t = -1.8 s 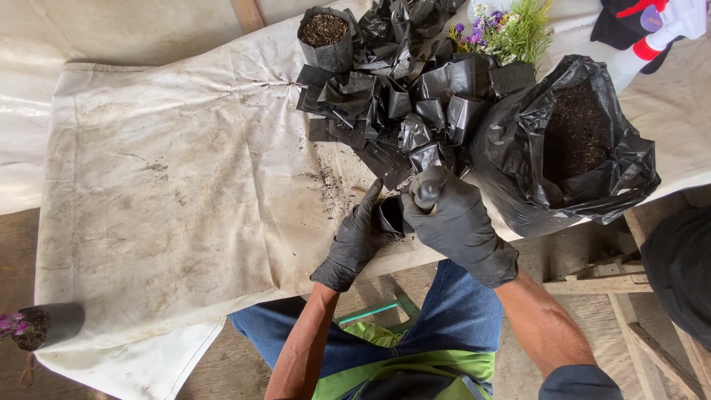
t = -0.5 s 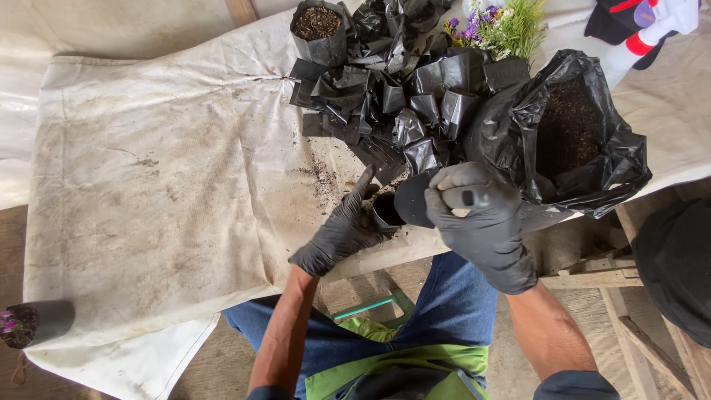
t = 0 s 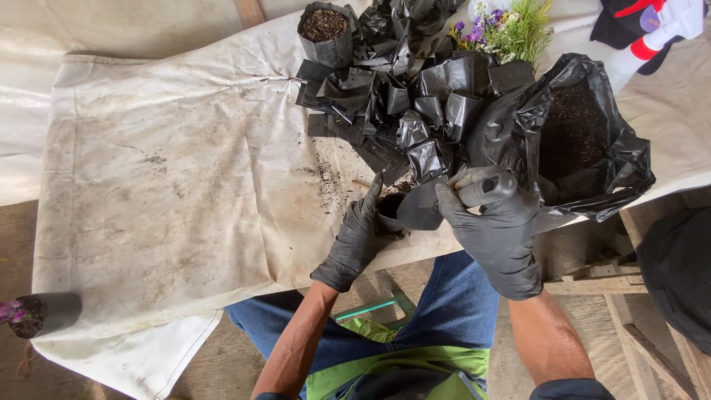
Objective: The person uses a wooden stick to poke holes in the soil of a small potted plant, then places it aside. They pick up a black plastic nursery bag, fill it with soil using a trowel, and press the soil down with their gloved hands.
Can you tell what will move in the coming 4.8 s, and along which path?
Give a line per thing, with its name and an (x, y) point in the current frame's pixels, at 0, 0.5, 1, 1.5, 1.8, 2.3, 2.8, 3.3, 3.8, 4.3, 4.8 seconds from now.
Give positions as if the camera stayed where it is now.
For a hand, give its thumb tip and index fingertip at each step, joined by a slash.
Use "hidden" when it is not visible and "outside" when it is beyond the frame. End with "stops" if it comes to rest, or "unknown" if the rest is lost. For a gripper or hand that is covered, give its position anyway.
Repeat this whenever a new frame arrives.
black garden trowel: (447, 200) (426, 197) (418, 203) (425, 205) (409, 205) (403, 207) (405, 203) (418, 204) (669, 163) (625, 171) (597, 177)
right hand: (442, 174)/(451, 190) (414, 169)/(441, 180) (409, 182)/(425, 187) (422, 211)/(423, 197) (396, 205)/(402, 192) (398, 196)/(398, 187) (396, 196)/(403, 188) (415, 198)/(422, 192) (666, 156)/(675, 162) (631, 149)/(630, 173) (615, 165)/(609, 173)

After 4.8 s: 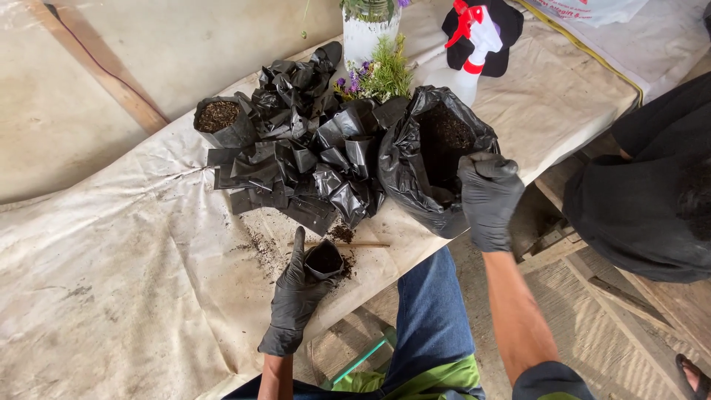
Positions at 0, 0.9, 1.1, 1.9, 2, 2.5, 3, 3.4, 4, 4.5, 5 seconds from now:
black garden trowel: (472, 172) (492, 163) (496, 162) (391, 247) (385, 247) (364, 243) (333, 249) (328, 245) stops
right hand: (480, 159)/(479, 166) (502, 154)/(505, 157) (502, 154)/(510, 155) (387, 240)/(396, 235) (381, 241)/(385, 237) (352, 238)/(358, 240) (326, 240)/(329, 245) (317, 238)/(321, 233) (313, 234)/(319, 247) (315, 239)/(325, 236) (318, 251)/(319, 243)

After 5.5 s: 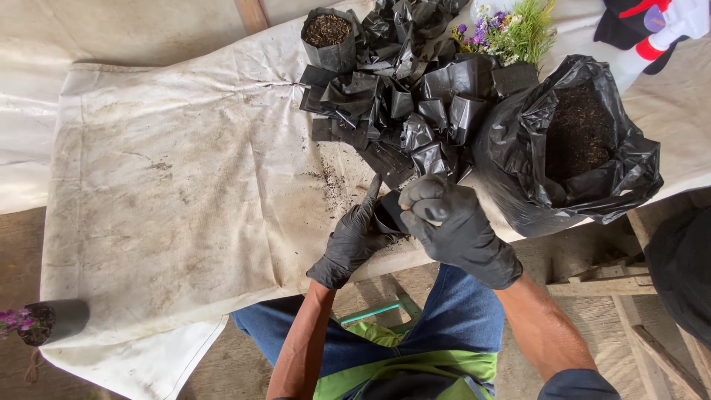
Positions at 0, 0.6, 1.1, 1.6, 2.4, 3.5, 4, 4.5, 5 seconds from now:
black garden trowel: (407, 210) (404, 214) (417, 211) (449, 204) (418, 196) (416, 207) (408, 208) (407, 209) (416, 208)
left hand: (392, 236)/(379, 177) (390, 239)/(370, 181) (398, 237)/(397, 166) (403, 235)/(366, 177) (409, 233)/(380, 174) (400, 219)/(384, 179) (413, 234)/(371, 173) stops
right hand: (405, 209)/(409, 204) (409, 212)/(419, 220) (415, 215)/(427, 221) (437, 196)/(445, 201) (411, 195)/(422, 198) (411, 192)/(425, 208) (406, 200)/(421, 210) (406, 203)/(423, 215) (418, 210)/(420, 213)

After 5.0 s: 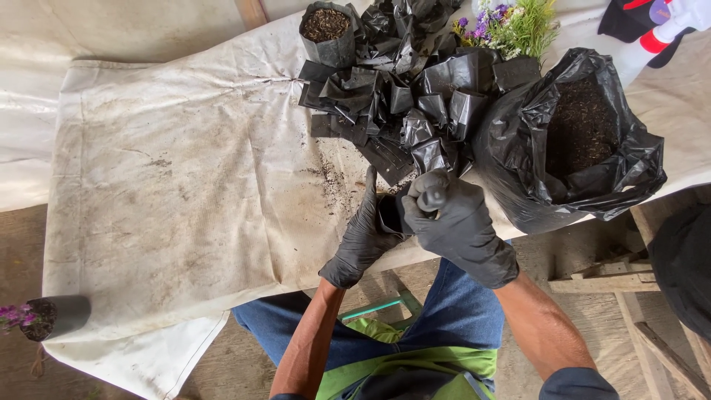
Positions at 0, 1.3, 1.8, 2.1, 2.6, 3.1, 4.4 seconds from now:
black garden trowel: (416, 204) (651, 157) (623, 172) (646, 194) (610, 177) (631, 180) (459, 222)
right hand: (418, 206)/(420, 210) (656, 152)/(659, 156) (614, 160)/(612, 165) (657, 202)/(659, 209) (613, 174)/(611, 176) (648, 179)/(646, 176) (451, 219)/(457, 212)

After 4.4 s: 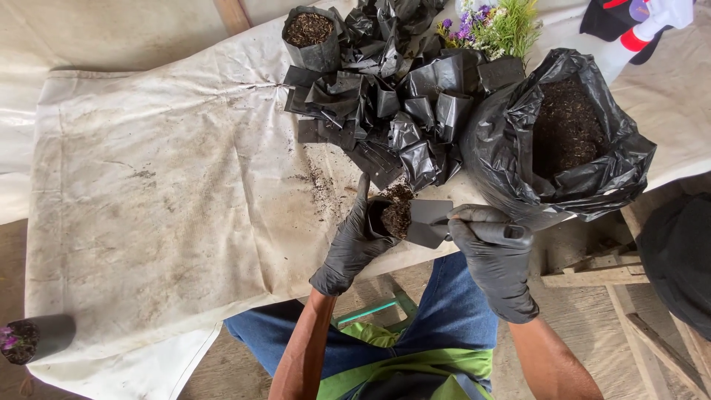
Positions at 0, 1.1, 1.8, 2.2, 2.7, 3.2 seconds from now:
black garden trowel: (450, 227) (650, 173) (624, 169) (596, 171) (617, 177) (588, 220)
right hand: (441, 223)/(447, 216) (656, 153)/(652, 166) (640, 167)/(639, 169) (596, 157)/(595, 156) (633, 174)/(636, 178) (600, 219)/(600, 229)

